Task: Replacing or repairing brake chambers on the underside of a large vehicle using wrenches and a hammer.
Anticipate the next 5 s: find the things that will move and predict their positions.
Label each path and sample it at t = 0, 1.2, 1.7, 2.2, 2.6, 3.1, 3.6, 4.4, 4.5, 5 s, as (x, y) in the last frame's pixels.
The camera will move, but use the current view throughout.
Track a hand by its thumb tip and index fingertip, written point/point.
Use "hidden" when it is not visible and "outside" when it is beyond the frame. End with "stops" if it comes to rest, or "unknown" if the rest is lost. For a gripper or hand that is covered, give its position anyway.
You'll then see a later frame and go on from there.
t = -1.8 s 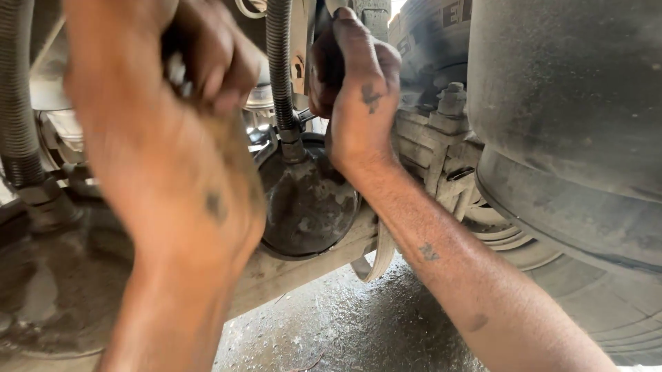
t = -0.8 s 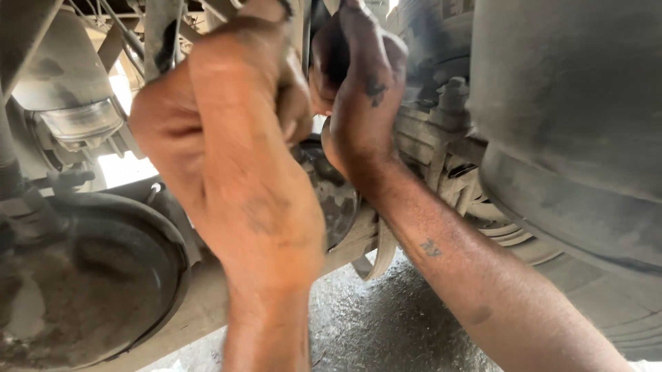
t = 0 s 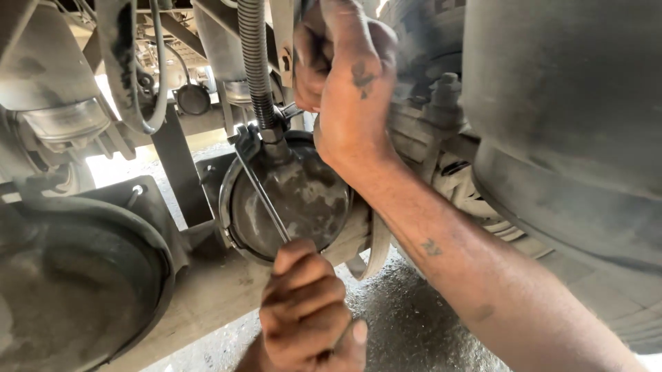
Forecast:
long steel ring wrench: (267, 205) (242, 133) (258, 160) (270, 181) (278, 194) (229, 192) (224, 156) (213, 71) (231, 111) (274, 207)
left hand: (362, 311)/(332, 328) (194, 26)/(235, 60) (206, 41)/(231, 16) (228, 31)/(277, 119) (371, 294)/(343, 290) (336, 306)/(317, 318) unknown
right hand: outside/(318, 64) (341, 9)/(333, 67) outside/(328, 71) outside/(329, 74) (343, 5)/(322, 50) (345, 4)/(321, 68) (345, 15)/(329, 75) (347, 6)/(330, 65) (344, 10)/(323, 73) (345, 2)/(328, 60)

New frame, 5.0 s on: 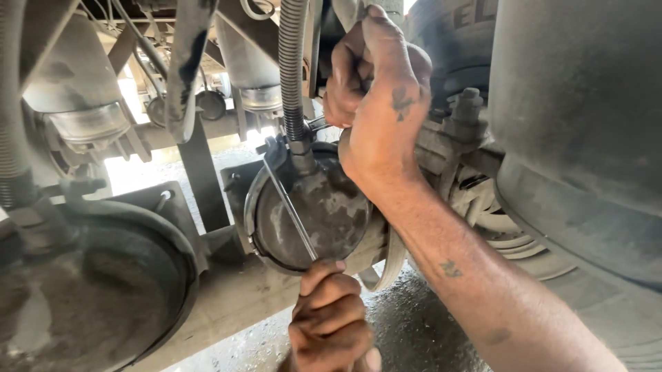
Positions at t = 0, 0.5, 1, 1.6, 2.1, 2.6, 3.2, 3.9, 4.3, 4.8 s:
long steel ring wrench: (294, 217) (292, 212) (282, 222) (176, 286) (160, 299) (148, 236) (246, 166) (200, 95) (244, 147) (276, 185)
short steel wrench: (319, 123) (316, 122) (363, 101) (335, 107) (341, 129) (347, 81) (318, 106) (315, 122) (350, 52) (307, 125)
left hand: (361, 294)/(335, 306) (382, 334)/(351, 341) (399, 323)/(357, 338) (240, 367)/outside outside outside (93, 79)/(189, 162) (102, 90)/(240, 155) (226, 85)/(275, 173) (365, 285)/(360, 300)
right hand: (378, 21)/(357, 77) (372, 23)/(349, 81) (336, 71)/(326, 101) (322, 131)/(307, 120) (329, 134)/(305, 129) outside/(334, 41) (388, 4)/(338, 39) (373, 63)/(340, 86) (354, 59)/(328, 51) (351, 68)/(332, 83)

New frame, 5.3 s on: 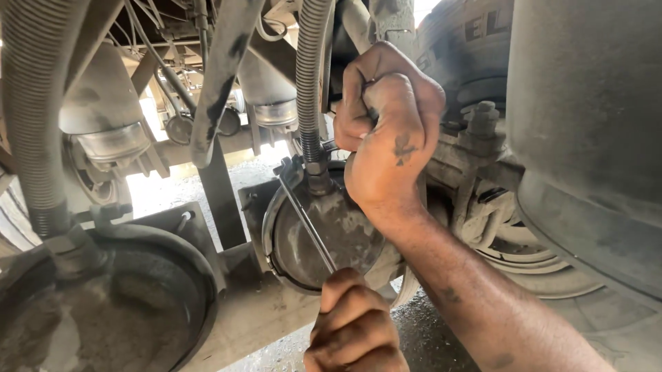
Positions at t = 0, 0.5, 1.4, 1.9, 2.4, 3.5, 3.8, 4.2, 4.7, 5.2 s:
long steel ring wrench: (309, 227) (311, 230) (299, 205) (287, 182) (290, 192) (295, 224) (285, 208) (254, 238) hidden hidden
short steel wrench: (331, 147) (333, 141) (328, 142) (325, 143) (324, 142) (314, 143) (317, 138) hidden hidden hidden
left hand: (311, 335)/(326, 305) (408, 354)/(379, 353) (276, 116)/(308, 158) (363, 234)/(362, 259) (427, 281)/(374, 304) (320, 344)/(339, 363) (361, 330)/(350, 340) outside (273, 328)/(273, 360) (303, 371)/(294, 369)
right hand: (379, 94)/(361, 115) (377, 86)/(351, 101) (379, 81)/(346, 102) (357, 87)/(350, 119) (370, 90)/(353, 113) (359, 80)/(335, 111) (347, 99)/(325, 123) (370, 135)/(346, 153) outside unknown

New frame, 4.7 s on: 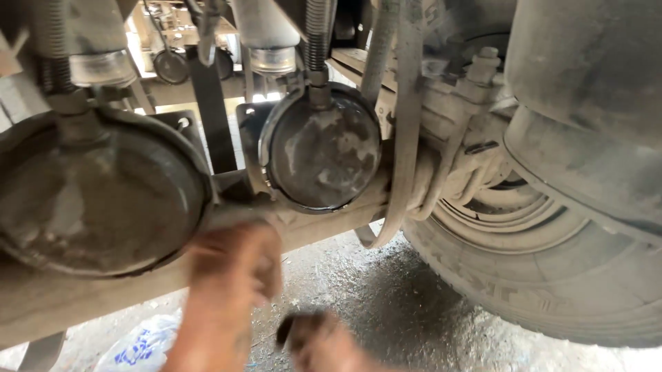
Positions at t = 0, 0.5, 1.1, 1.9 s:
left hand: (280, 238)/(278, 266) (297, 294)/(289, 291) (291, 94)/(274, 88) (292, 106)/(269, 97)

